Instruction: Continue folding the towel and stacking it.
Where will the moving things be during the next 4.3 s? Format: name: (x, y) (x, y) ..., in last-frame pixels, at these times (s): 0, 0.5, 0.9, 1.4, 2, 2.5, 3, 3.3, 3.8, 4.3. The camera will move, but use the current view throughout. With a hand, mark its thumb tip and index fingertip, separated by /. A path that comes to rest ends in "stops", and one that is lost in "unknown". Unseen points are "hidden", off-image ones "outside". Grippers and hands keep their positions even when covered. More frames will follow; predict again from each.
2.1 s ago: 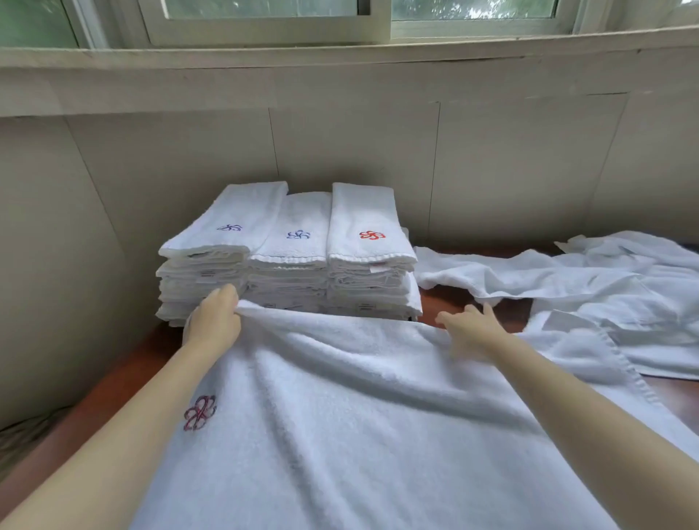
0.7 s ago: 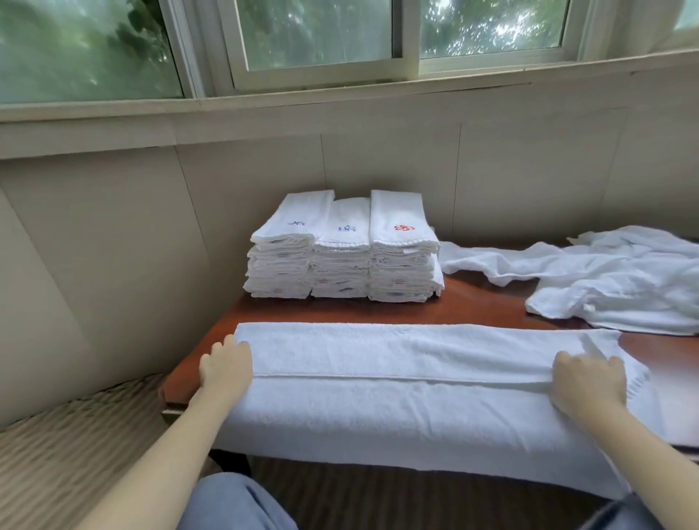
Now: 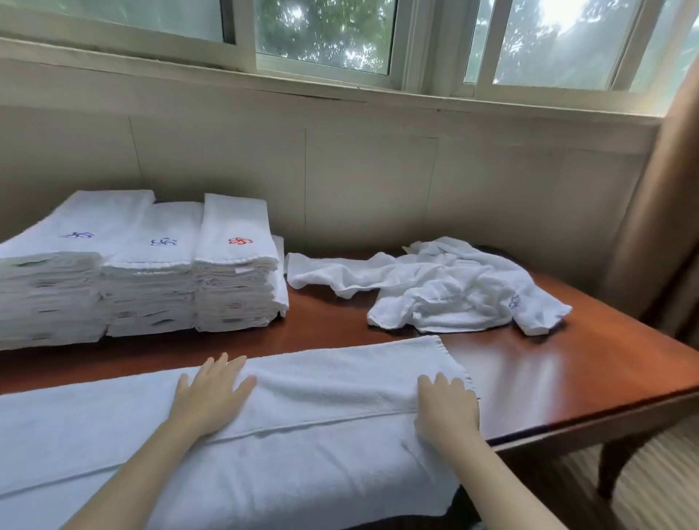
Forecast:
white towel with red flower emblem: (246, 443) (246, 441) (254, 433) (260, 434) (238, 424) (217, 423) (217, 423) (227, 426) (256, 380) (244, 374)
left hand: (251, 374)/(243, 353) (249, 365)/(239, 347) (248, 366)/(240, 350) (239, 363)/(238, 352) (81, 377)/(87, 372) (81, 382)/(66, 365) (124, 518)/(140, 446) outside/(120, 495) outside outside
right hand: (430, 402)/(422, 390) (423, 408)/(448, 364) (507, 393)/(502, 378) (423, 366)/(417, 358) (360, 339)/(350, 334) (328, 354)/(331, 337) (243, 428)/(238, 394) outside/(238, 480) (305, 335)/(299, 336) (298, 329)/(310, 332)

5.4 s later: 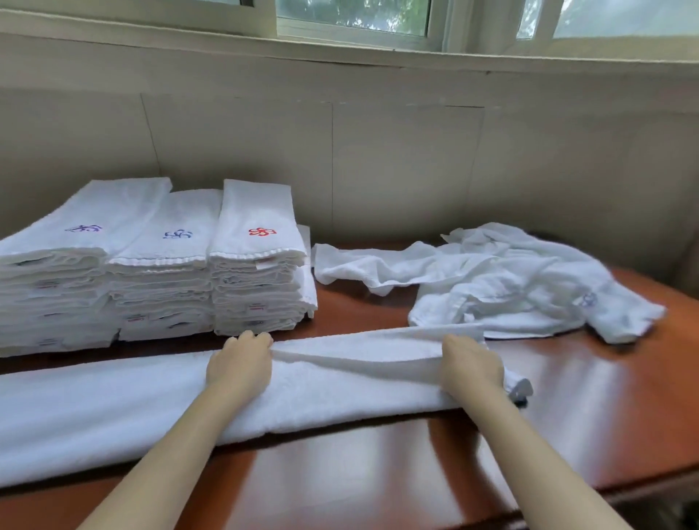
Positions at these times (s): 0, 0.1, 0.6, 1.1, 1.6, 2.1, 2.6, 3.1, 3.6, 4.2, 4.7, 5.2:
white towel with red flower emblem: (273, 393) (290, 395) (300, 395) (275, 410) (287, 404) (287, 404) (300, 399) (288, 408) (315, 395) (393, 383) (352, 382) (334, 383)
left hand: (257, 343)/(267, 336) (291, 341)/(298, 339) (302, 345)/(296, 353) (283, 342)/(283, 351) (161, 377)/(146, 356) outside outside (198, 354)/(198, 322) (222, 375)/(221, 350) (321, 385)/(283, 347) (263, 383)/(244, 355) (247, 388)/(254, 397)
right hand: (451, 351)/(444, 342) (489, 343)/(488, 337) (499, 350)/(494, 341) (507, 357)/(497, 347) (345, 354)/(343, 342) (246, 391)/(257, 357) (193, 409)/(209, 369) (299, 317)/(264, 337) (339, 374)/(336, 371) (493, 362)/(495, 369) (461, 347)/(476, 359) (418, 345)/(421, 325)

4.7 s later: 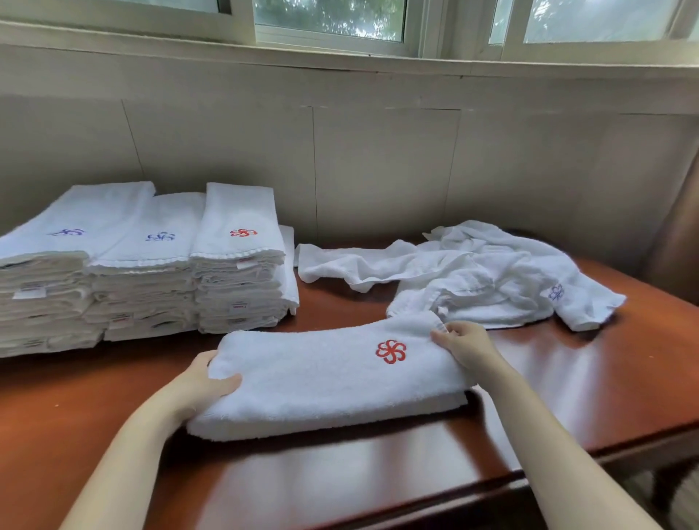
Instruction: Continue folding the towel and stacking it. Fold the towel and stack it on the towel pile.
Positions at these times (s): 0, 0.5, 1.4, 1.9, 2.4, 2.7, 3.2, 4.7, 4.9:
white towel with red flower emblem: (333, 377) (315, 379) (265, 433) (224, 418) (136, 250) (129, 188) (184, 234) (158, 224) (158, 224)
left hand: (241, 378)/(224, 352) (224, 382)/(232, 391) (176, 389)/(150, 387) (164, 355)/(149, 304) (38, 190)/(27, 168) (37, 80)/(25, 63) (147, 202)/(142, 203) (231, 238)/(228, 249) (308, 249)/(310, 259)
right hand: (431, 338)/(443, 348) (390, 337)/(394, 319) (277, 390)/(307, 402) (237, 309)/(228, 319) (176, 191)/(157, 149) (161, 97)/(167, 76) (203, 211)/(206, 205) (350, 230)/(347, 236) (449, 237)/(444, 245)

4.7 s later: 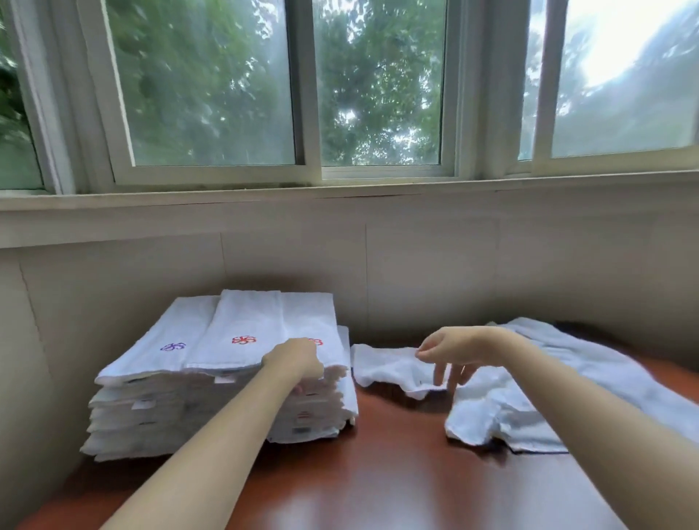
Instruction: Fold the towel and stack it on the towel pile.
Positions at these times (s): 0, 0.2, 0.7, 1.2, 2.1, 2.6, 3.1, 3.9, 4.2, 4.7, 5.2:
white towel with red flower emblem: (524, 404) (524, 404) (524, 404) (533, 406) (509, 430) (524, 407) (565, 384) (398, 441) outside (368, 524) outside
left hand: (312, 363)/(309, 372) (377, 372)/(378, 380) (485, 399)/(480, 389) (504, 414)/(503, 407) (512, 408)/(494, 409) (510, 311)/(540, 323) (528, 200)/(555, 189) (205, 280)/(206, 306) (196, 465)/(198, 475) (271, 507)/(275, 492) (270, 495)/(253, 470)
right hand: (413, 355)/(410, 357) (509, 362)/(505, 367) (603, 396)/(597, 400) (594, 417)/(577, 402) (534, 411)/(524, 418) (551, 385)/(543, 343) (569, 350)/(560, 357) (505, 347)/(501, 328) outside/(430, 517) (409, 503)/(409, 497) (422, 496)/(424, 474)

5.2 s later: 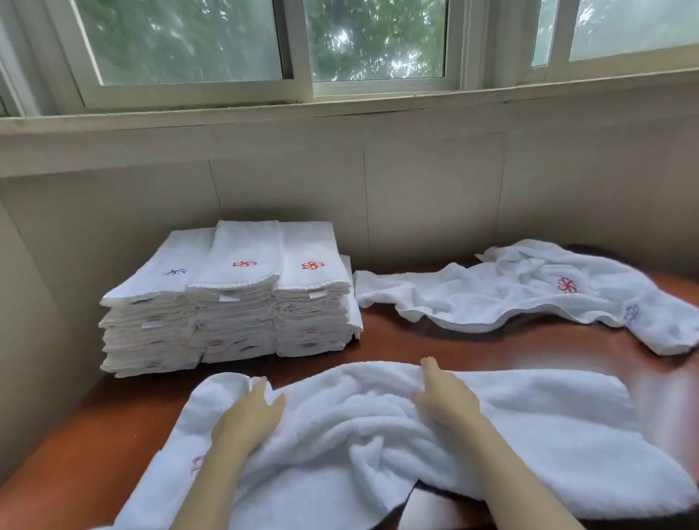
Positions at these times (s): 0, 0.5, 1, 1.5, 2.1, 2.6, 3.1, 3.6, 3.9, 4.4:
white towel with red flower emblem: (377, 437) (394, 427) (361, 390) (333, 333) (350, 404) (347, 448) (334, 462) (346, 458) (348, 468) (345, 467)
left hand: (280, 394)/(262, 376) (248, 406)/(259, 394) (232, 323)/(240, 303) (198, 385)/(199, 372) (279, 425)/(271, 403) (226, 427)/(200, 409) (221, 459)/(201, 432) (252, 446)/(242, 424) (216, 423)/(227, 392) (199, 431)/(207, 412)
right hand: (422, 389)/(424, 373) (447, 384)/(442, 375) (446, 310)/(450, 303) (470, 351)/(459, 346) (427, 416)/(429, 421) (403, 399)/(403, 384) (401, 392)/(411, 379) (400, 376)/(413, 401) (435, 387)/(427, 368) (431, 360)/(427, 362)

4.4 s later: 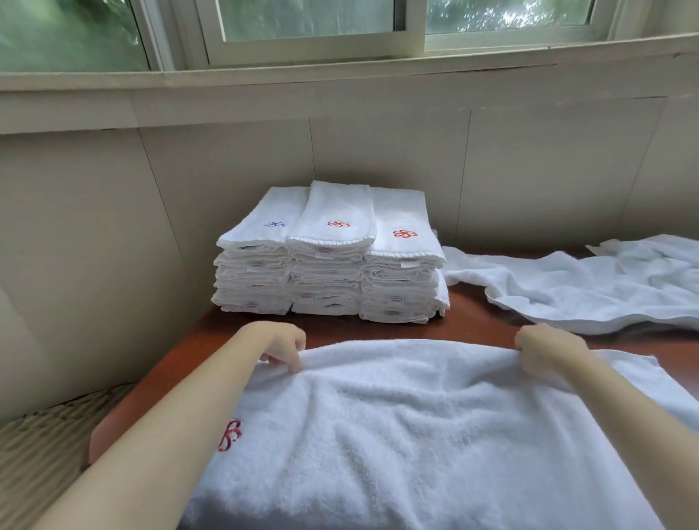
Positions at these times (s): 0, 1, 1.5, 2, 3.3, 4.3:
white towel with red flower emblem: (421, 437) (433, 451) (433, 435) (432, 433) (423, 433) (439, 436)
left hand: (289, 371)/(296, 356) (287, 436)/(289, 431) (351, 428)/(337, 391) (302, 352)/(305, 351) (222, 375)/(224, 374) (296, 375)/(277, 358)
right hand: (529, 353)/(522, 355) (643, 510)/(652, 502) (495, 381)/(495, 381) (573, 398)/(569, 390) (592, 371)/(582, 357) (619, 416)/(624, 365)

